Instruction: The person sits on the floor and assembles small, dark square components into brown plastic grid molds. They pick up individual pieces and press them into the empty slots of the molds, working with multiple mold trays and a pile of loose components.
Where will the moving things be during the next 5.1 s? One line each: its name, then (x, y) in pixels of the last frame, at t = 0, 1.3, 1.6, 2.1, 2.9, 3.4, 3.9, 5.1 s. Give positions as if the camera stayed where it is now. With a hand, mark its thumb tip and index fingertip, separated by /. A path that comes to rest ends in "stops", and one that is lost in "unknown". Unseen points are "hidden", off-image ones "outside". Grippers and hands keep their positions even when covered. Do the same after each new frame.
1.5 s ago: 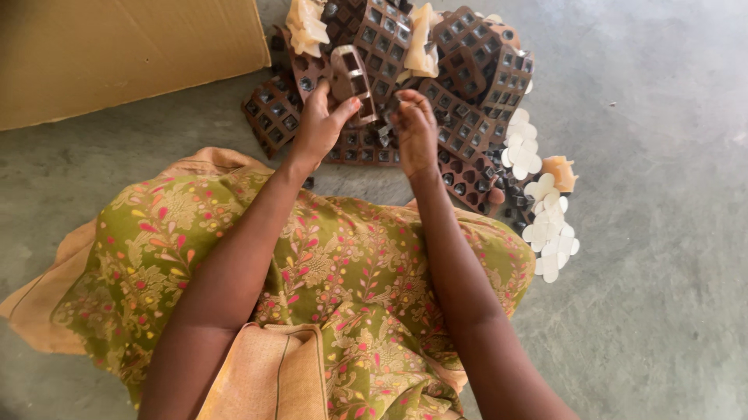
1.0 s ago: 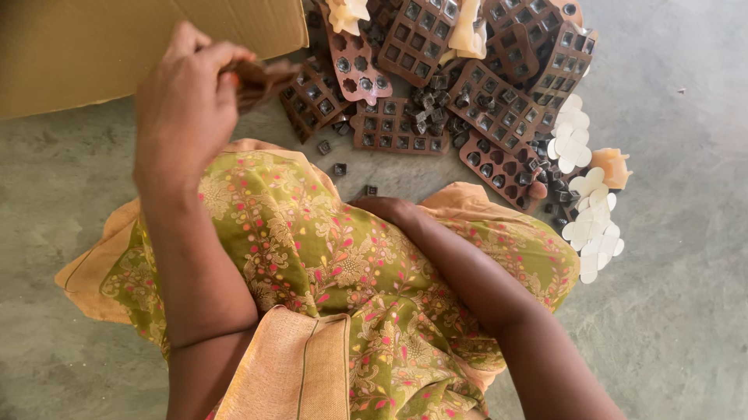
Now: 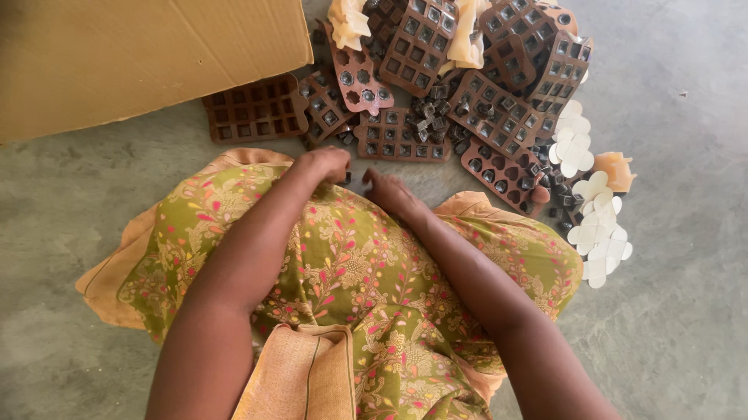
reddish-brown flower-cavity mold: (358, 72) (358, 72) (358, 72) (358, 72) (358, 72) (336, 86) (369, 108) (380, 120)
left hand: (333, 168)/(343, 159) (340, 161)/(331, 138) (343, 172)/(335, 142) (359, 176)/(349, 136) (349, 95)/(325, 86) (339, 78)/(328, 83) (354, 89)/(354, 79) (387, 113)/(388, 110)
right hand: (367, 199)/(366, 190) (361, 174)/(367, 159) (357, 187)/(362, 148) (363, 181)/(365, 154) (408, 143)/(403, 110) (410, 159)/(405, 125) (389, 123)/(393, 95) (394, 120)/(402, 106)

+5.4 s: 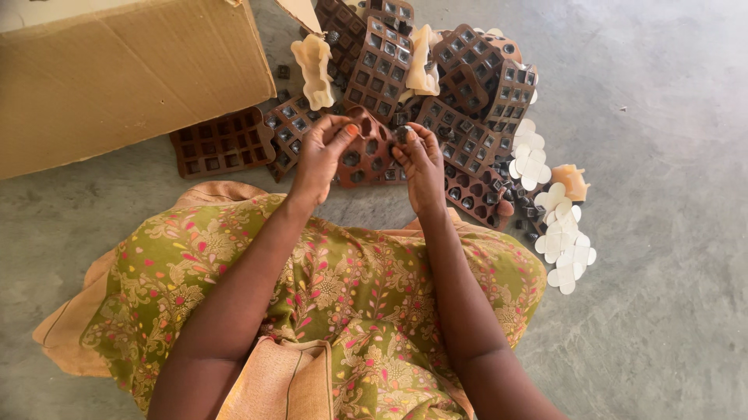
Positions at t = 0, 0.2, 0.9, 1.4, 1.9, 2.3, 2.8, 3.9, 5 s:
reddish-brown flower-cavity mold: (366, 149) (343, 131) (373, 134) (370, 131) (365, 144) (337, 126) (328, 119) (369, 128) (371, 139)
left hand: (354, 128)/(355, 123) (330, 117)/(328, 115) (366, 147)/(360, 130) (363, 147)/(361, 135) (365, 149)/(363, 138) (334, 121)/(334, 111) (319, 111)/(321, 109) (357, 134)/(356, 129) (351, 124)/(347, 111)
right hand: (414, 133)/(409, 126) (413, 135)/(416, 124) (393, 143)/(406, 117) (371, 151)/(385, 127) (396, 134)/(386, 130) (395, 190)/(413, 168) (398, 190)/(404, 187) (359, 148)/(375, 133) (390, 127)/(402, 116)

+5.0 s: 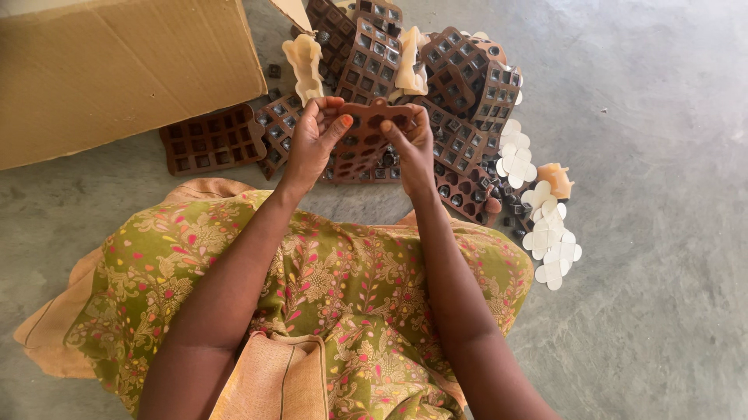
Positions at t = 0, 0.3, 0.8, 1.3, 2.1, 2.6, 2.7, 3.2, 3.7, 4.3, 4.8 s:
reddish-brown flower-cavity mold: (367, 134) (372, 128) (361, 138) (356, 143) (368, 132) (379, 119) (374, 119) (361, 138) (355, 142) (347, 114) (369, 120)
left hand: (348, 117)/(344, 105) (352, 124)/(350, 116) (354, 129)/(352, 128) (353, 127)/(349, 126) (348, 118)/(342, 112) (359, 128)/(352, 128) (355, 126)/(349, 127) (358, 134)/(352, 133) (361, 132)/(354, 129) (333, 108)/(328, 108) (352, 127)/(345, 121)
right hand: (386, 121)/(398, 111) (397, 117)/(404, 106) (354, 140)/(371, 115) (371, 129)/(366, 112) (402, 117)/(403, 111) (409, 115)/(427, 105) (405, 114)/(427, 101) (364, 133)/(375, 117) (368, 132)/(376, 117) (416, 113)/(426, 97) (390, 125)/(408, 106)

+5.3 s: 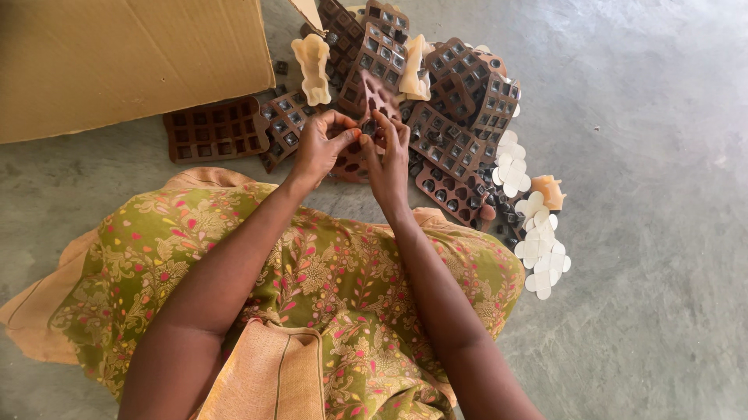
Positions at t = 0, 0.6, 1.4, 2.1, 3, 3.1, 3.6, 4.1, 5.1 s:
reddish-brown flower-cavity mold: (369, 124) (353, 139) (358, 132) (355, 116) (357, 119) (351, 135) (355, 127) (353, 119) (339, 115)
left hand: (359, 133)/(355, 128) (359, 131)/(353, 127) (336, 113)/(330, 109) (353, 135)/(351, 137) (354, 136)/(356, 129) (352, 131)/(353, 126) (352, 126)/(351, 122) (362, 137)/(359, 122) (353, 135)/(349, 121)
right hand: (365, 136)/(376, 111) (388, 126)/(376, 115) (395, 125)/(394, 112) (354, 145)/(367, 124) (382, 130)/(376, 129) (389, 132)/(382, 128) (387, 131)/(388, 120) (379, 130)/(392, 116) (365, 138)/(372, 130)

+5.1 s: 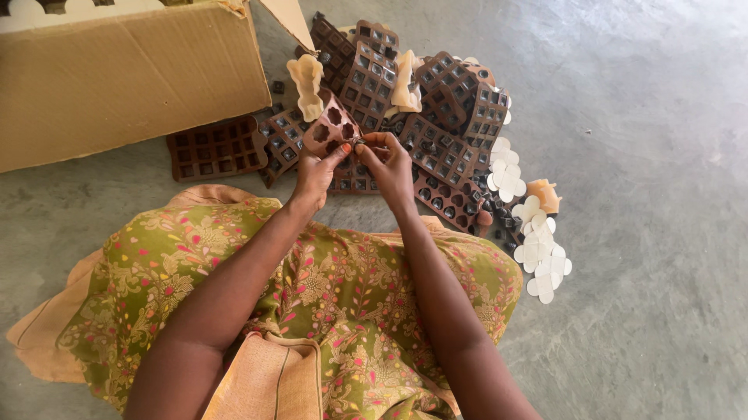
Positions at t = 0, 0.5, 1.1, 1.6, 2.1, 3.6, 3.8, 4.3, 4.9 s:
reddish-brown flower-cavity mold: (334, 129) (333, 132) (335, 129) (335, 129) (282, 121) (200, 156) stops
brown square-cavity mold: (354, 177) (354, 177) (354, 177) (354, 177) (354, 177) (342, 178) (330, 162) (344, 118) (348, 127)
left hand: (348, 147)/(343, 134) (341, 138)/(340, 132) (344, 143)/(339, 138) (345, 143)/(342, 135) (247, 106)/(251, 86) (366, 171)/(365, 158) (343, 141)/(338, 129) (367, 154)/(351, 118) (343, 158)/(339, 113)
right hand: (359, 149)/(365, 141) (388, 133)/(396, 121) (360, 148)/(357, 137) (353, 153)/(360, 139) (403, 128)/(408, 120) (343, 185)/(337, 172) (362, 165)/(363, 161) (400, 135)/(401, 137) (365, 155)/(365, 144)

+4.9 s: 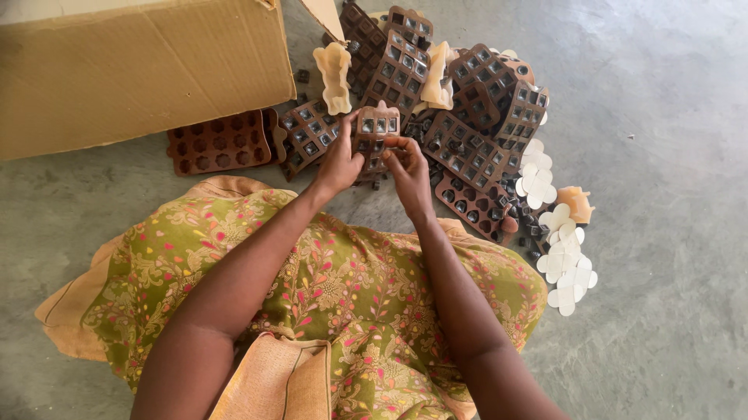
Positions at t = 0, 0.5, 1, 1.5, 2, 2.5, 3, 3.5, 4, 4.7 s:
brown square-cavity mold: (374, 140) (373, 166) (368, 168) (359, 172) (364, 163) (362, 165) (358, 167) stops
left hand: (360, 153)/(359, 107) (369, 166)/(377, 138) (371, 150)/(365, 139) (365, 145)/(359, 142) (355, 137)/(349, 134) (359, 139)/(352, 137) (356, 140)/(351, 141) (355, 137)/(350, 139) (362, 144)/(349, 139) (357, 141)/(348, 144)
right hand: (383, 152)/(384, 139) (387, 148)/(398, 139) (390, 145)/(395, 141) (364, 160)/(386, 127) (400, 141)/(410, 128) (373, 156)/(384, 143) (367, 161)/(377, 146) (371, 155)/(378, 142) (374, 145)/(372, 136) (360, 156)/(373, 143)

